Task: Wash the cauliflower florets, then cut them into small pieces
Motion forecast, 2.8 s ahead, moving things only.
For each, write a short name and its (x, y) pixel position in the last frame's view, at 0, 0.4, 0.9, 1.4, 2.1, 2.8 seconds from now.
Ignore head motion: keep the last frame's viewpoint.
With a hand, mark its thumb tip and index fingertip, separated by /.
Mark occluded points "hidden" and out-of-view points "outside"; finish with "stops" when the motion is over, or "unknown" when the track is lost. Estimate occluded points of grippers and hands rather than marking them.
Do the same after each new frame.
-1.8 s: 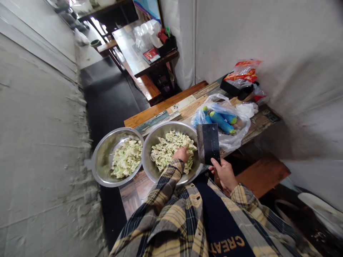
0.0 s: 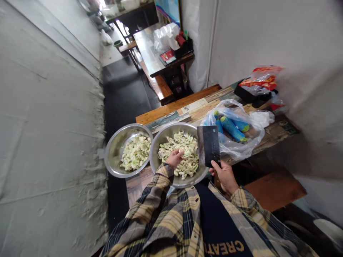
steel cleaver: (209, 146) (185, 147) (133, 172) (113, 175) (107, 168) (111, 160)
cauliflower floret: (181, 152) (162, 156) (133, 162) (116, 170) (103, 170) (100, 173)
left hand: (185, 150)/(185, 154) (160, 159)/(161, 154) (131, 166)/(134, 157) (114, 173)/(120, 162) (103, 174)/(111, 165) (98, 173)/(106, 167)
right hand: (211, 161)/(211, 164) (190, 164)/(190, 165) (157, 183)/(147, 175) (132, 188)/(125, 180) (122, 180)/(119, 175) (119, 171)/(125, 171)

